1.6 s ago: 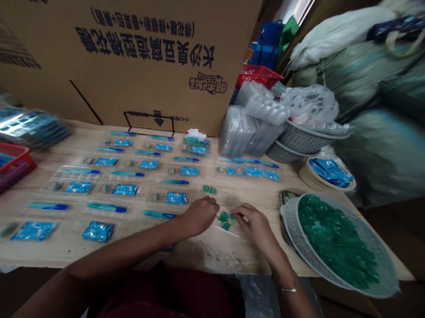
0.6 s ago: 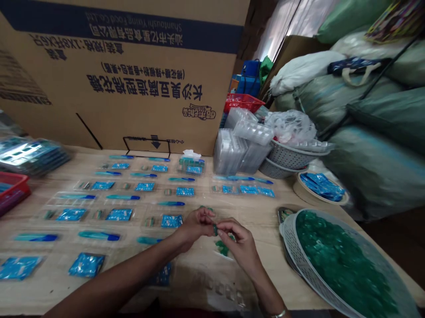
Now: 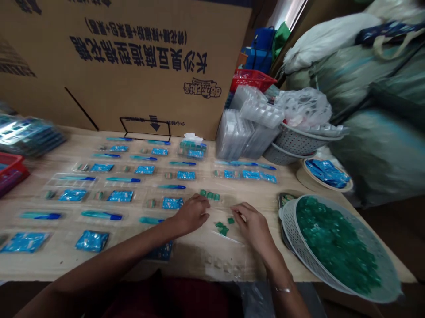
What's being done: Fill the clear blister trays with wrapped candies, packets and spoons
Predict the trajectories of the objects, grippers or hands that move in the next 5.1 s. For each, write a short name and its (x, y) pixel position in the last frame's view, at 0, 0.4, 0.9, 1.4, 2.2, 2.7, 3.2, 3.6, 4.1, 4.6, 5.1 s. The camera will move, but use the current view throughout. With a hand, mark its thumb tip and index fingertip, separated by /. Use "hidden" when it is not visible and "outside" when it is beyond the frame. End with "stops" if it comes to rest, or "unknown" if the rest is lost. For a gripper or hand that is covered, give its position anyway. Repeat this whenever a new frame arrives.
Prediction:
green wrapped candy: (231, 220) (228, 215) (218, 220) (224, 197) stops
green wrapped candy: hidden hidden hidden hidden (222, 219) (220, 214) (216, 217) (217, 225) (215, 228) (216, 226) (218, 222)
left hand: (207, 215)/(211, 213) (226, 220)/(228, 218) (215, 220)/(226, 222) (209, 218)/(216, 211) (216, 221)/(218, 224) (222, 222)/(219, 215) (214, 220)/(216, 222) (217, 227)/(215, 226) (211, 227)/(217, 226) (222, 229)/(215, 221) (217, 222)/(225, 218)
right hand: (231, 211)/(224, 210) (228, 220)/(227, 218) (222, 221)/(221, 223) (227, 204)/(225, 205) (228, 221)/(225, 221) (223, 218)/(220, 217) (220, 222)/(216, 226) (218, 228)/(219, 232) (217, 232)/(218, 233) (218, 230)/(220, 228) (222, 221)/(223, 218)

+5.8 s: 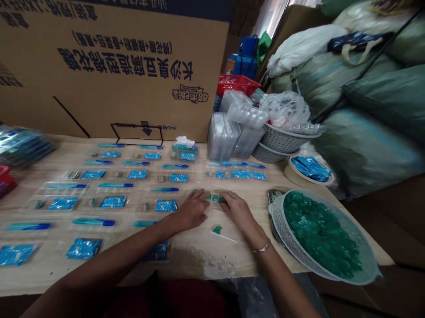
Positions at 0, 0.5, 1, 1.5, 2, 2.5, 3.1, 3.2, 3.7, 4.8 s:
clear five-pocket blister tray: (212, 261) (212, 261) (212, 261) (211, 260) (210, 259) (207, 230) (207, 235) (208, 234) (201, 232) (201, 232)
green wrapped candy: (217, 230) (215, 228) (213, 224) (193, 259) hidden hidden hidden hidden (187, 228) (187, 228)
green wrapped candy: hidden hidden hidden hidden hidden hidden hidden hidden (238, 241) (214, 255)
left hand: (203, 215)/(208, 210) (210, 227)/(216, 226) (213, 225)/(210, 227) (190, 238)/(196, 240) (195, 251)/(198, 258) (191, 225)/(194, 231) (196, 233)/(198, 236) (202, 231)/(204, 233) (231, 238)/(235, 245) (214, 272)/(213, 257)
right hand: (224, 203)/(217, 200) (220, 228)/(218, 231) (214, 230)/(213, 223) (197, 257)/(191, 254) (280, 227)/(279, 215) (302, 215)/(302, 214) (251, 225)/(244, 223) (264, 228)/(258, 225) (240, 245)/(237, 247) (217, 250)/(219, 257)

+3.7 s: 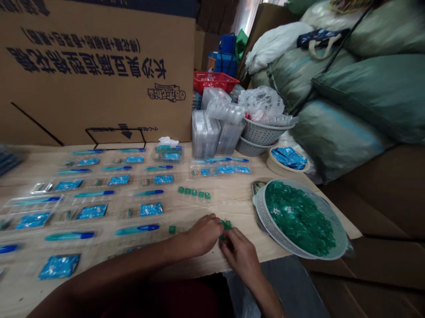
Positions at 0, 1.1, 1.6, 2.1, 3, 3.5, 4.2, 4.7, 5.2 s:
green wrapped candy: (222, 236) (194, 254) (190, 251) (184, 257) (183, 246) (179, 248) (173, 252) (182, 235) (175, 230)
left hand: (217, 234)/(221, 241) (197, 270)/(195, 256) (195, 259)/(190, 242) (187, 268)/(183, 249) (191, 251)/(187, 246) unknown
right hand: (224, 240)/(222, 241) (201, 248)/(204, 254) (201, 245)/(198, 245) (214, 240)/(208, 238) (190, 253)/(193, 256) unknown

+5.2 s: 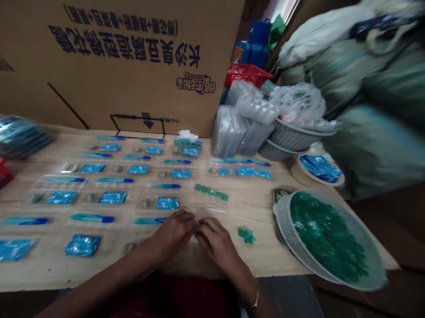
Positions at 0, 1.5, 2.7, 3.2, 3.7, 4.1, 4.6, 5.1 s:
green wrapped candy: hidden (213, 272) (211, 262) (208, 257) (206, 254) (209, 260) (202, 249) (200, 226)
left hand: (192, 231)/(196, 233) (215, 276)/(207, 272) (214, 258)/(206, 259) (204, 252)/(201, 257) (204, 247)/(203, 252) (206, 256)/(201, 254) (202, 245)/(203, 239) (190, 232)/(198, 235)
right hand: (201, 235)/(197, 235) (210, 280)/(222, 278) (210, 262)/(213, 265) (210, 258)/(208, 263) (207, 257)/(211, 262) (210, 255)/(216, 264) (210, 256)/(203, 250) (203, 232)/(199, 230)

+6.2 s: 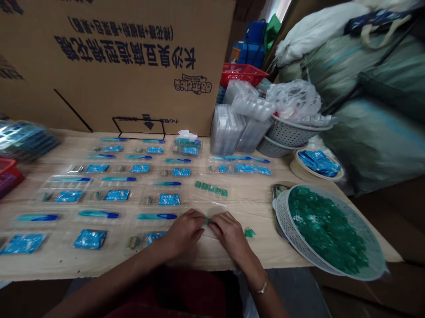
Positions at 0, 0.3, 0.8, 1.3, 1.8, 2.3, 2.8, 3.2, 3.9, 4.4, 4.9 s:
clear five-pocket blister tray: (206, 222) (206, 222) (206, 222) (206, 222) (206, 222) (206, 222) (206, 222) (206, 222) (207, 224) (211, 214) (210, 219)
clear five-pocket blister tray: hidden hidden hidden hidden hidden hidden hidden hidden (229, 212) (249, 216) (211, 258)
green wrapped candy: (208, 220) (215, 222) (215, 222) (215, 222) (215, 222) (215, 222) (215, 222) (215, 222) (214, 225) (218, 215) (218, 219)
green wrapped candy: (250, 233) (250, 234) (232, 234) (219, 240) (214, 241) (209, 242) (206, 240) (221, 241) (222, 227) (226, 217) (226, 221)
left hand: (200, 229)/(208, 230) (205, 233)/(215, 229) (222, 246)/(230, 236) (220, 241)/(222, 240) (208, 247)/(213, 247) (200, 246)/(212, 248) (210, 242)/(210, 240) (212, 244)/(211, 237) (201, 239)/(207, 235) (208, 228)/(209, 227) (202, 242)/(206, 245)
right hand: (210, 224)/(207, 224) (253, 236)/(248, 228) (232, 236)/(232, 236) (221, 242)/(220, 245) (216, 243)/(215, 250) (211, 245)/(210, 252) (212, 242)/(211, 240) (221, 242)/(219, 239) (242, 220)/(237, 216) (250, 228)/(244, 227) (220, 265)/(213, 266)

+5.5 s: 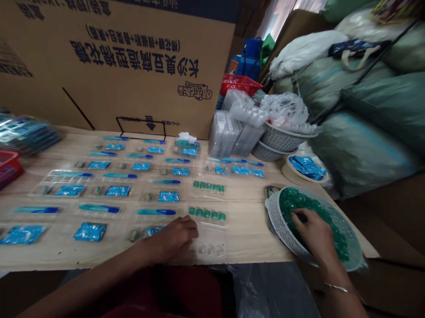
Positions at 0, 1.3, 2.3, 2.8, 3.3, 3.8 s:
green wrapped candy: hidden hidden (226, 237) (221, 254) (222, 251) (223, 247)
handful of green wrapped candies: hidden (247, 214) (237, 211) stops
left hand: (190, 240)/(192, 246) (236, 208)/(242, 211) (225, 232)/(229, 236) (205, 247)/(214, 249) (207, 249)/(216, 246) (215, 232)/(221, 224)
right hand: (294, 213)/(293, 213) (253, 222)/(249, 216) (228, 238)/(228, 235) (225, 257)/(216, 253) (228, 249)/(222, 241) (241, 203)/(241, 199)

